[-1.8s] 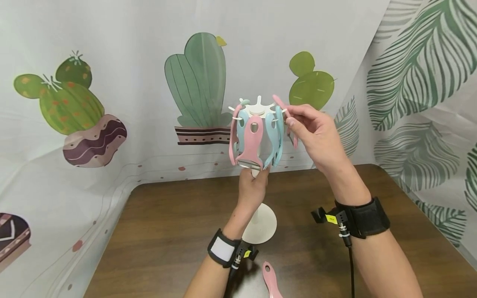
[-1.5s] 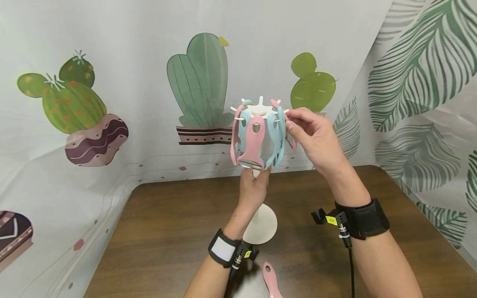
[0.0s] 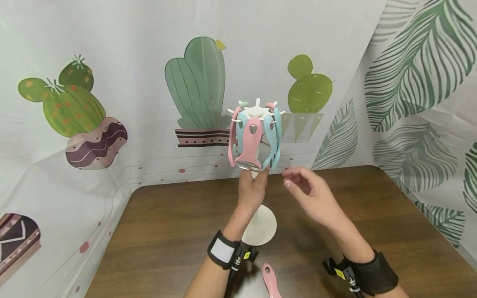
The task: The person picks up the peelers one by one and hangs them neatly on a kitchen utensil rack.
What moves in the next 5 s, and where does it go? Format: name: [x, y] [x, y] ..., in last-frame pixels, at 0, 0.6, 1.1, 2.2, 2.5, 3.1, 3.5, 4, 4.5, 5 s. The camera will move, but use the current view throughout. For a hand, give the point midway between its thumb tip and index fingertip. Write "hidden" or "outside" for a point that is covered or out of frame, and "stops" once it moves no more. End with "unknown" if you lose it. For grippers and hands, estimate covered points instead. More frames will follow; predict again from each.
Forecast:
pink peeler: [271, 284] [271, 284] [271, 284] [265, 280] [264, 280] [265, 280] [267, 275] [272, 263] [283, 244] [294, 212]
right hand: [281, 179] [267, 239] [262, 259] [261, 282] [265, 281] [265, 279] [264, 276] [265, 260] [271, 235] [284, 201]

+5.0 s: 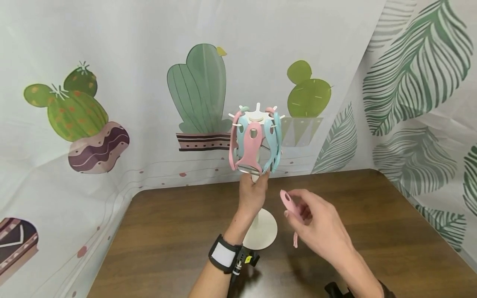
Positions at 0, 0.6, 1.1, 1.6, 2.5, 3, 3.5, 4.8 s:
pink peeler: [294, 214] [306, 177] [304, 149] [295, 132] [276, 117] [272, 114] [266, 111] [259, 108]
right hand: [284, 204] [299, 165] [299, 138] [288, 123] [270, 110] [265, 109] [262, 113] [276, 136]

